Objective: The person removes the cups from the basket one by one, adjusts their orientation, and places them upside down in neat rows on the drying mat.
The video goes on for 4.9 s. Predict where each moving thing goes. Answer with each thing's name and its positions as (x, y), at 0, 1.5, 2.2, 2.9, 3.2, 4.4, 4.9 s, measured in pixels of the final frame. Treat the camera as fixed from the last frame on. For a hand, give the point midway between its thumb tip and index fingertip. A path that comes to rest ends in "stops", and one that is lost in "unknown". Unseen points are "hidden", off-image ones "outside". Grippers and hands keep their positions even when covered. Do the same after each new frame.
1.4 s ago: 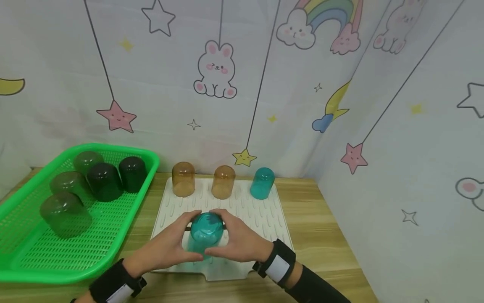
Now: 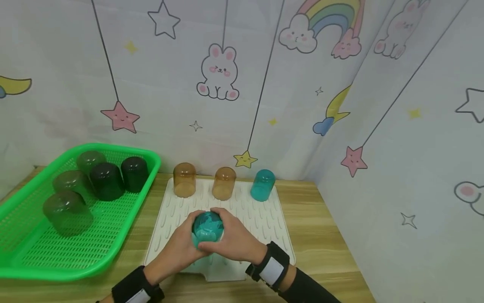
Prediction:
teal translucent cup: (207, 230) (181, 197) (182, 200) stops
left hand: (208, 226) (178, 191) (180, 193) (178, 195) (176, 201) unknown
right hand: (201, 223) (252, 229) (260, 232) stops

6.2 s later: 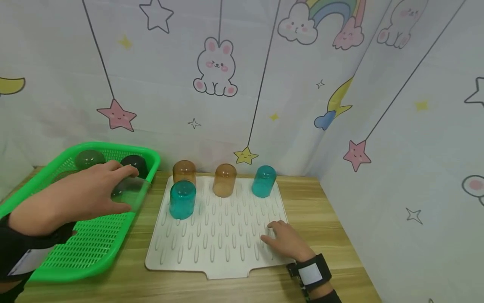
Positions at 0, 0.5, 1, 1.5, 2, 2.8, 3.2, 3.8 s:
pink translucent cup: (130, 194) (176, 231) (200, 243) (214, 246) (224, 241) (229, 227) (228, 224) (230, 229)
left hand: (135, 192) (180, 228) (203, 238) (216, 239) (222, 237) (220, 223) (226, 224) (228, 227)
right hand: (261, 230) (258, 230) (242, 234) (224, 240) (214, 237) (222, 222) stops

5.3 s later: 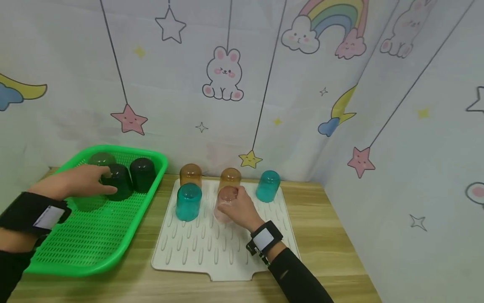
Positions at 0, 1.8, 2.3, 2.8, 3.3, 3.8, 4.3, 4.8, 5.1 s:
pink translucent cup: (86, 194) hidden hidden (83, 203) (100, 192) (136, 192) (176, 220) (200, 232) (209, 240)
right hand: (223, 195) (263, 217) (264, 217) (262, 217) (262, 218) (257, 224) (254, 227) (245, 233) (235, 239)

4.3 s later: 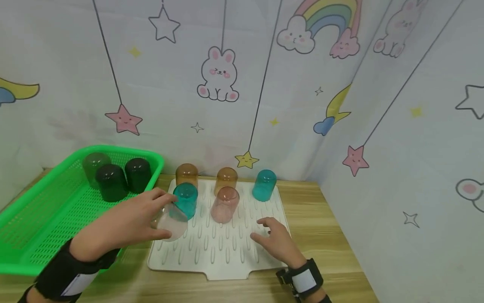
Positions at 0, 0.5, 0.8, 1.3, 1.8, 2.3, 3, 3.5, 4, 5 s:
pink translucent cup: (172, 221) (196, 233) (205, 241) (221, 249) (227, 246) (229, 238) (231, 237) (237, 236) (255, 217) (263, 203)
left hand: (174, 217) (200, 228) (211, 237) (228, 244) (234, 241) (226, 235) (230, 236) (215, 241) (187, 235) (184, 237)
right hand: (250, 226) (242, 233) (232, 239) (219, 245) (220, 244) (225, 235) (229, 230) (233, 228) (252, 208) (261, 195)

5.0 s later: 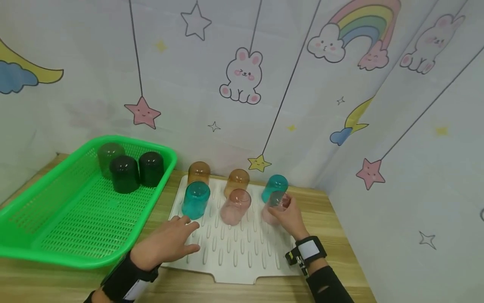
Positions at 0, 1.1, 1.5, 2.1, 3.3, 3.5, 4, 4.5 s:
dark gray translucent cup: (125, 174) (125, 174) (125, 174) (127, 176) (125, 183) (124, 184) (121, 184) (132, 184)
left hand: (196, 238) (191, 233) (165, 213) (133, 167) unknown
right hand: (272, 200) (273, 241) (265, 248) (261, 250) stops

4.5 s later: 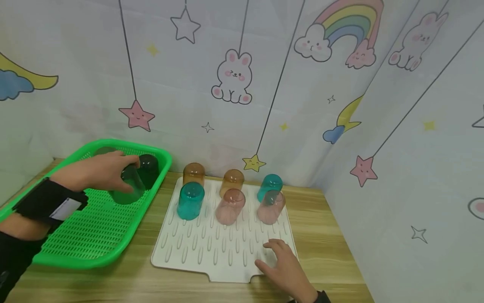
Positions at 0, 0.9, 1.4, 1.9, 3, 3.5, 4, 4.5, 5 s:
dark gray translucent cup: (126, 184) (187, 227) (213, 247) (228, 249) (228, 239) (229, 239) (211, 231) (187, 227) (184, 227)
left hand: (136, 180) (191, 220) (216, 242) (229, 247) (231, 234) (231, 235) (214, 226) (191, 221) (187, 218)
right hand: (255, 252) (247, 247) (223, 248) (217, 243) (220, 238) (222, 237) (228, 237) (239, 237) (241, 238)

